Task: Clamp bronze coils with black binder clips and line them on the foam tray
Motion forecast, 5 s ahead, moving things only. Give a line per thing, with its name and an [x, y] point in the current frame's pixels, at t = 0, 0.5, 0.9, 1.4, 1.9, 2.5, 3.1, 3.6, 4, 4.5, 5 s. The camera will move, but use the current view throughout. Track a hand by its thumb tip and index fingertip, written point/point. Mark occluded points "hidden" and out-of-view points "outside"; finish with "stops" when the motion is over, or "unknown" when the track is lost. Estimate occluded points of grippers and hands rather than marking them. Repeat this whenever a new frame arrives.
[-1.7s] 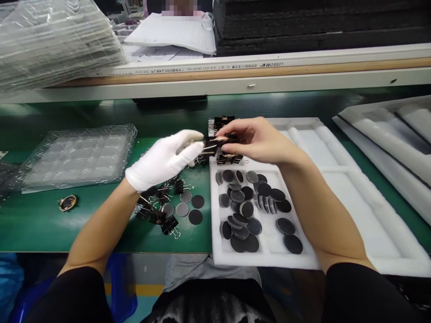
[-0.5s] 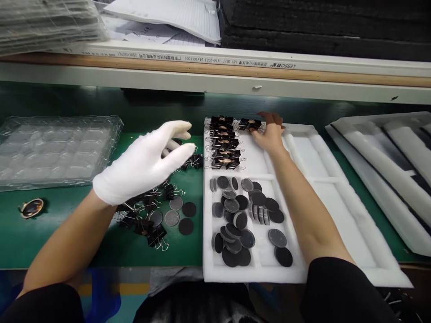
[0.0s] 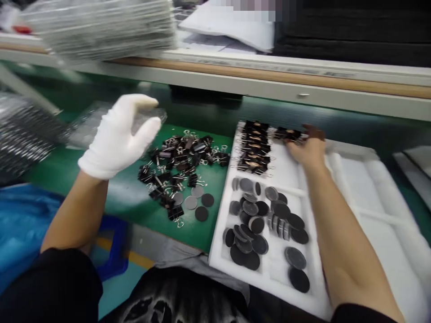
bronze coil ring: [97, 166] [95, 166] [101, 169] [155, 157] [220, 119] [234, 138] [252, 135] [238, 148] [237, 151] [250, 140] [252, 146]
black round disc: [207, 200] [207, 200] [207, 200] [214, 185] [224, 162] [234, 139] [252, 135] [238, 148] [237, 151] [251, 140] [253, 147]
black binder clip: hidden hidden hidden hidden hidden hidden hidden [219, 138] [224, 140] [229, 138] [238, 146]
left hand: [155, 124]/[152, 107] [108, 168]/[93, 159] [110, 169]/[104, 164] [155, 153]/[156, 151] [223, 113]/[225, 119] [233, 141]/[242, 135] [199, 178]/[197, 176] [219, 124]/[205, 146] [230, 137]/[196, 152] [222, 144]/[195, 148] [230, 151]/[201, 156]

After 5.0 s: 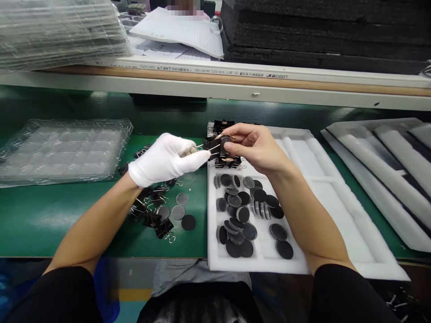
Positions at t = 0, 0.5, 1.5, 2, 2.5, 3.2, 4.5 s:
bronze coil ring: [226, 145] [243, 124] [216, 154] [230, 143] [226, 163] [224, 155] [235, 144]
black round disc: [226, 146] [244, 126] [218, 155] [231, 144] hidden hidden hidden
black binder clip: [213, 148] [234, 139] [213, 168] [227, 159] [230, 169] hidden [244, 146]
black binder clip: hidden hidden [202, 152] [205, 141] [218, 162] [214, 154] [224, 146]
left hand: [208, 155]/[180, 165] [190, 161]/[167, 171] [202, 145]/[178, 163] [198, 142]/[180, 159] [212, 167]/[185, 173] [209, 140]/[201, 171] [204, 142]/[202, 140]
right hand: [224, 147]/[221, 139] [238, 122]/[235, 126] [212, 163]/[209, 160] [217, 151]/[222, 152] [226, 178]/[221, 177] [226, 151]/[221, 154] [230, 150]/[228, 140]

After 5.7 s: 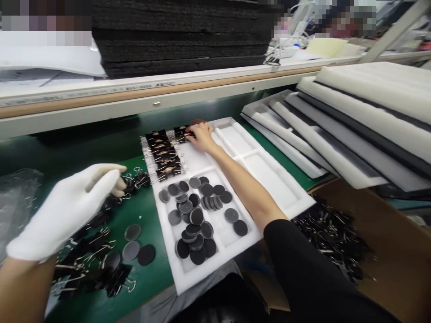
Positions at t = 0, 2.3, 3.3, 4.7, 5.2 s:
bronze coil ring: [189, 135] [185, 142] stops
bronze coil ring: outside outside [101, 208] [132, 182] [129, 199]
black round disc: hidden [189, 185] [115, 205] [136, 178] [133, 196]
left hand: [117, 174]/[125, 173] outside/[15, 276] [121, 211]/[94, 198] [120, 239]/[109, 235] [84, 208]/[87, 219]
right hand: [188, 137]/[187, 131] [190, 190]/[185, 185] [127, 210]/[104, 202] [126, 183]/[137, 175] unknown

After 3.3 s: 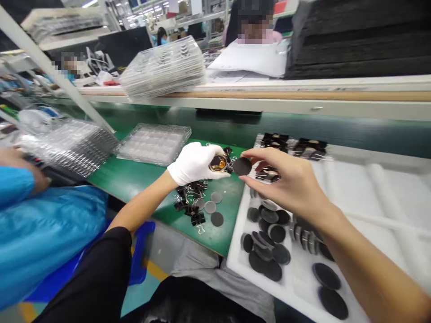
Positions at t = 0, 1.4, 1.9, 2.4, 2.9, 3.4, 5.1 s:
bronze coil ring: [218, 163] [240, 157] [233, 167] [225, 176] [234, 178] [254, 143] [227, 159]
black round disc: [242, 166] [254, 158] [246, 169] [238, 181] [243, 184] [265, 144] [235, 161]
black binder clip: hidden hidden hidden [233, 164] [235, 169] [244, 157] [225, 158]
left hand: [226, 174]/[217, 155] [213, 190]/[207, 183] [213, 158]/[209, 165] [236, 175]/[207, 172] [239, 179]/[212, 175] [238, 162]/[217, 167] [224, 134]/[218, 157]
right hand: [246, 174]/[239, 160] [248, 157]/[254, 156] unknown

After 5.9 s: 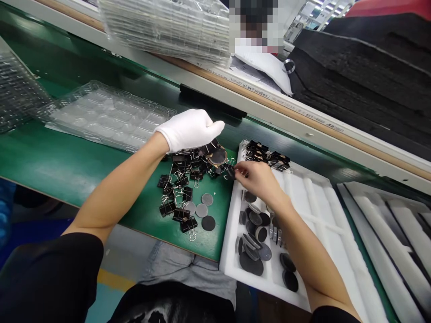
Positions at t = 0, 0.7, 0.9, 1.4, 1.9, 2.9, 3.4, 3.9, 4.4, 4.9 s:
bronze coil ring: [218, 156] [236, 210] [239, 211] [251, 212] [257, 170] [257, 173] [261, 170] stops
black round disc: [218, 156] [236, 211] [239, 212] [251, 213] [257, 170] [257, 174] hidden hidden hidden hidden
black binder clip: [211, 148] [231, 201] [234, 202] [243, 203] [247, 168] [251, 166] [253, 165] [250, 167] stops
black binder clip: [232, 171] [250, 182] [249, 184] [257, 180] [257, 174] [252, 172] [269, 168] [266, 172] stops
left hand: [224, 126]/[202, 143] [252, 190]/[227, 185] [252, 190]/[229, 189] [266, 192]/[233, 188] [259, 159]/[235, 172] [261, 163]/[239, 175] [247, 176]/[245, 156] [265, 165]/[249, 171] [266, 178]/[252, 173] [265, 176]/[252, 177]
right hand: [239, 172]/[235, 172] [289, 150]/[250, 169] [281, 154]/[245, 176] [282, 153]/[255, 175] [282, 148]/[260, 166] [274, 150]/[254, 162] [293, 142]/[266, 167] [285, 154]/[262, 173] [286, 150]/[274, 180] [282, 152]/[265, 176]

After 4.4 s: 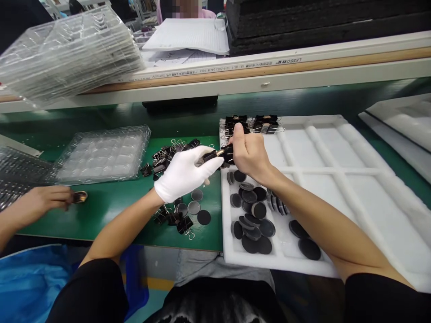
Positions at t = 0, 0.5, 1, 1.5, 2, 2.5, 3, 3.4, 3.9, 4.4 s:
bronze coil ring: [220, 153] [219, 153] [219, 153] [212, 160] [209, 156] [233, 195] [239, 210] [248, 210] [261, 206] [292, 129]
black binder clip: [209, 157] [209, 157] [208, 156] [203, 165] [198, 160] [220, 199] [223, 211] [236, 210] [246, 207] [282, 131]
black binder clip: [228, 154] [226, 155] [226, 154] [218, 159] [220, 156] [245, 197] [253, 214] [262, 212] [276, 207] [303, 132]
left hand: [224, 159]/[218, 158] [222, 159]/[217, 163] [220, 157]/[216, 162] [213, 165]/[209, 168] [213, 163]/[208, 169] [236, 201]/[227, 208] [244, 216]/[238, 223] [246, 213]/[244, 207] [236, 214]/[235, 192] [155, 231]/[139, 260]
right hand: [231, 123]/[239, 156] [232, 125]/[232, 155] [232, 125]/[232, 155] [217, 142]/[220, 163] [227, 156]/[233, 165] [260, 189]/[249, 197] [266, 206]/[254, 208] [275, 204]/[261, 206] [269, 213]/[263, 202] [284, 132]/[283, 129]

